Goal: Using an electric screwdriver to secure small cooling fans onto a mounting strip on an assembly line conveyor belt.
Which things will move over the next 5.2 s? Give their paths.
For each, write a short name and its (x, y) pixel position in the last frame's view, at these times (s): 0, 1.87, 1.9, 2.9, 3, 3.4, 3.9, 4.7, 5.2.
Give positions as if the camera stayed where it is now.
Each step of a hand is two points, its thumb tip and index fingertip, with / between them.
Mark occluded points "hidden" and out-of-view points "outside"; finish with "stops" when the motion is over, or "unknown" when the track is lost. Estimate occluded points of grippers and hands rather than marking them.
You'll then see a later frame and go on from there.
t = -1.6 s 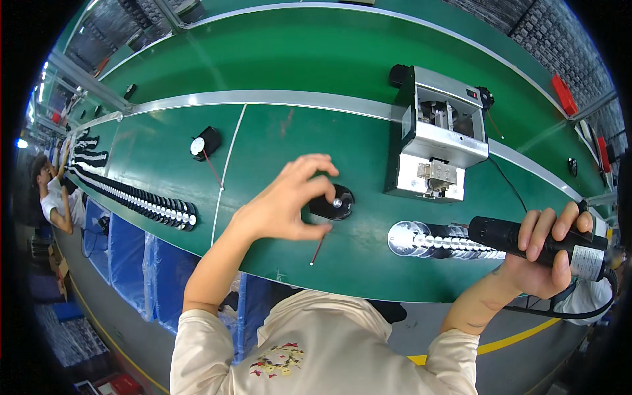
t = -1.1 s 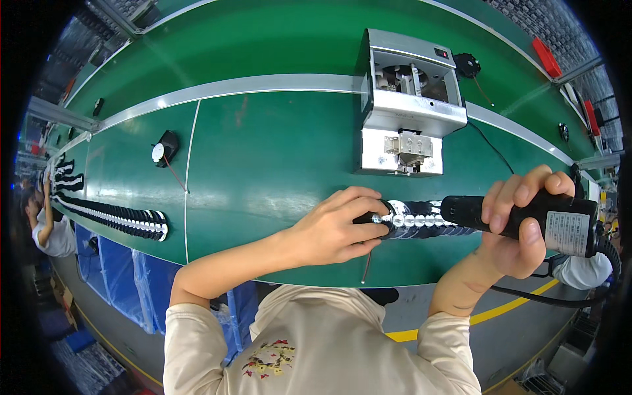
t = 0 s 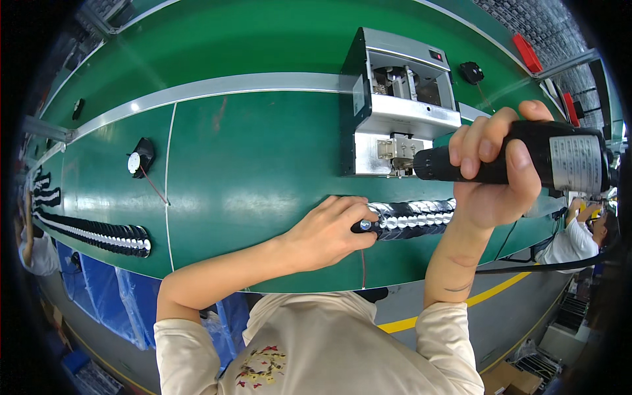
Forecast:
black electric screwdriver: (513, 160) (492, 163) (492, 175) (450, 266) (468, 255) (504, 256) (509, 262) (516, 263) (513, 257)
small black cooling fan: (363, 222) (345, 221) (345, 221) (348, 225) (347, 224) (269, 116) (274, 33) stops
small black cooling fan: (141, 158) (141, 158) (141, 158) (141, 158) (141, 158) (141, 158) (145, 155) (326, 223) (365, 228)
left hand: (358, 244)/(367, 239) (351, 245)/(365, 238) (351, 245)/(365, 238) (349, 251)/(365, 240) (350, 248)/(366, 238) (256, 136)/(257, 113) (150, 177)/(140, 154) (325, 235)/(342, 203) (368, 253)/(378, 242)
right hand: (519, 152)/(522, 93) (498, 155)/(507, 106) (498, 171)/(510, 119) (399, 273)/(432, 234) (448, 283)/(480, 216) (508, 279)/(551, 201) (489, 289)/(535, 230) (488, 304)/(531, 251) (493, 290)/(537, 241)

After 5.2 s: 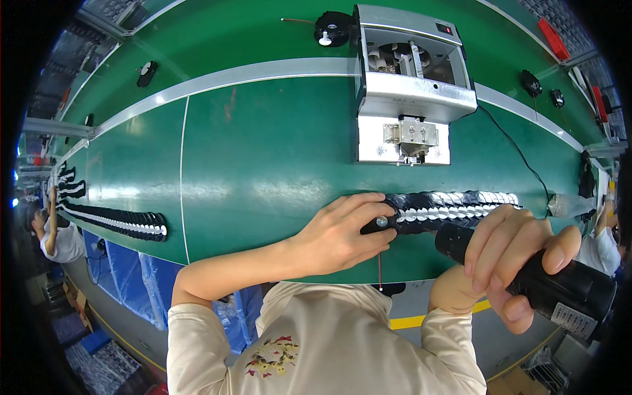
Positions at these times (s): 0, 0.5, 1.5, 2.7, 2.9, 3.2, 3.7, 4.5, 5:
black electric screwdriver: (526, 272) (527, 233) (469, 220) (505, 136) (503, 212) (531, 162) (487, 228) (430, 278) (485, 214)
small black cooling fan: (376, 219) (381, 219) (370, 213) (370, 213) (374, 214) (371, 212) (374, 215) (375, 214) (330, 222)
left hand: (379, 246)/(389, 235) (380, 239)/(388, 233) (368, 237)/(378, 230) (367, 239)/(379, 231) (366, 237)/(380, 229) (366, 239)/(380, 229) (368, 238)/(380, 230) (362, 245)/(377, 233) (327, 230)/(343, 206)
right hand: (498, 307)/(556, 257) (521, 273)/(576, 177) (456, 238)/(509, 172) (495, 119)/(516, 60) (510, 218)/(552, 150) (554, 155)/(571, 77) (488, 232)/(532, 170) (388, 271)/(430, 247) (457, 207)/(504, 165)

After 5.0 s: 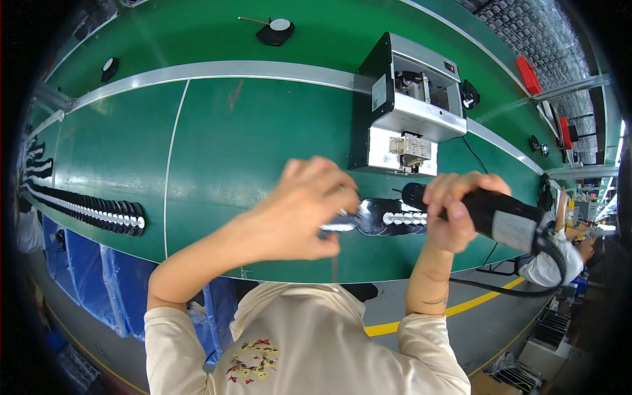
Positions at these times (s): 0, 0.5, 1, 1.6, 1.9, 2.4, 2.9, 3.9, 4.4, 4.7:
black electric screwdriver: (476, 210) (456, 208) (498, 228) (544, 136) (554, 209) (527, 214) (520, 211) (504, 149) (486, 220) (471, 216)
small black cooling fan: (340, 219) (229, 39) (237, 22) stops
small black cooling fan: (275, 31) (275, 31) (275, 31) (340, 25) outside (313, 200) (367, 214) (374, 217) (364, 217) (365, 216)
left hand: (326, 230)/(345, 206) (220, 58)/(226, 34) (278, 44)/(297, 11) (338, 43)/(328, 29) outside (291, 187)/(293, 175) (362, 240)/(372, 232) (362, 236)/(370, 234) (357, 238)/(369, 234) (356, 239)/(369, 235)
right hand: (455, 205)/(490, 175) (424, 195)/(454, 178) (497, 236)/(534, 200) (561, 128)/(569, 106) (576, 223)/(595, 185) (536, 217)/(560, 166) (525, 215)/(551, 162) (484, 135)/(507, 99) (471, 224)/(501, 189) (442, 215)/(474, 189)

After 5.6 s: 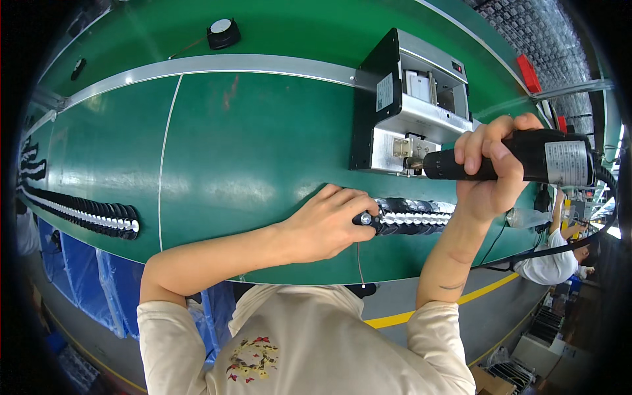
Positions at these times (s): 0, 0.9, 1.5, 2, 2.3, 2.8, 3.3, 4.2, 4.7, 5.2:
black electric screwdriver: (511, 160) (521, 187) (508, 175) (471, 246) (453, 271) (479, 246) (522, 237) (466, 210) (464, 205) (501, 225)
small black cooling fan: (363, 216) (363, 217) (363, 217) (365, 218) (366, 218) (365, 213) (273, 85) (365, 41) stops
small black cooling fan: (223, 34) (223, 34) (223, 34) (223, 34) (223, 34) (223, 34) (223, 34) (378, 51) (376, 17) (282, 89)
left hand: (353, 238)/(369, 234) (351, 240)/(368, 236) (351, 241)/(368, 236) (355, 240)/(368, 235) (353, 243)/(368, 236) (354, 241)/(368, 233) (239, 103)/(256, 74) (383, 69)/(394, 44) (398, 34)/(389, 13) (296, 72)/(309, 88)
right hand: (502, 150)/(523, 111) (532, 180)/(553, 135) (495, 163)/(521, 128) (454, 247)/(489, 213) (412, 273)/(453, 254) (467, 258)/(504, 206) (514, 242)/(548, 189) (501, 236)/(532, 195) (512, 238)/(537, 186) (494, 235)/(513, 198)

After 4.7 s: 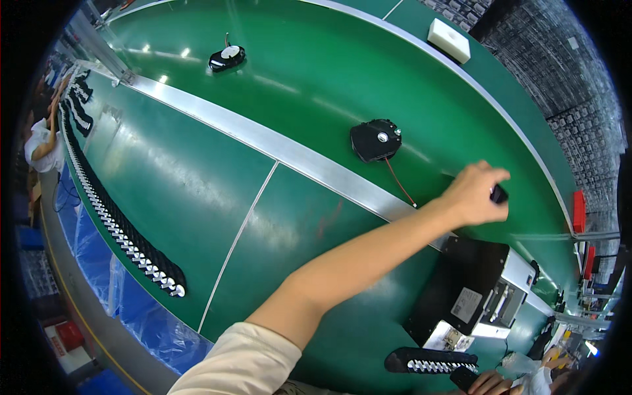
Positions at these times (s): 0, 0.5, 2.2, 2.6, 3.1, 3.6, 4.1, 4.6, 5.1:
black electric screwdriver: (469, 381) outside outside (514, 381) outside outside (506, 391) outside (506, 384)
small black cooling fan: (498, 195) (388, 257) (399, 353) (388, 352) stops
left hand: (502, 207)/(504, 175) (412, 249)/(412, 257) (387, 368)/(399, 368) (377, 368)/(384, 368) stops
right hand: outside/(520, 388) outside/(502, 389) outside/(529, 385) (508, 372)/(538, 353) outside/(485, 391) outside/(458, 390) (508, 387)/(545, 367) outside/(515, 394) (502, 377)/(533, 359)

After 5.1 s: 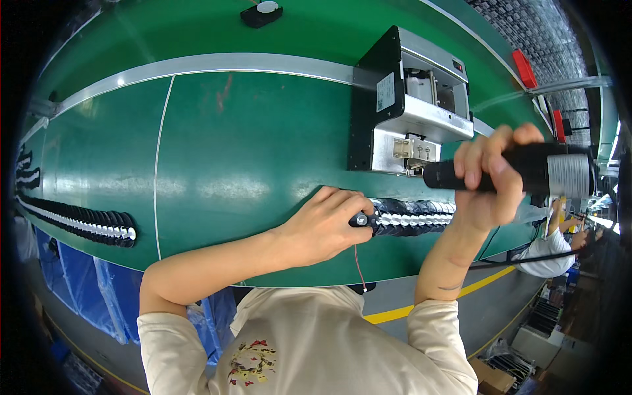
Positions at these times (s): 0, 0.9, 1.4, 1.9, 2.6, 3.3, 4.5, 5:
black electric screwdriver: (511, 172) (456, 277) (525, 241) (524, 238) (536, 241) (525, 235) (517, 157) (490, 222)
small black cooling fan: (359, 217) (363, 219) (345, 220) (239, 3) stops
small black cooling fan: (262, 13) (262, 13) (262, 13) (262, 13) (317, 153) (358, 214) (366, 216) (366, 216)
left hand: (354, 241)/(366, 233) (350, 248)/(366, 238) (332, 233)/(354, 213) (331, 37)/(323, 24) (293, 123)/(286, 131) (343, 235)/(355, 227) (356, 239)/(364, 234) (357, 239)/(370, 232)
right hand: (497, 163)/(521, 125) (403, 271)/(441, 256) (533, 254)/(569, 199) (512, 239)/(547, 194) (530, 233)/(563, 201) (515, 225)/(548, 183) (496, 137)/(517, 102) (466, 220)/(506, 187)

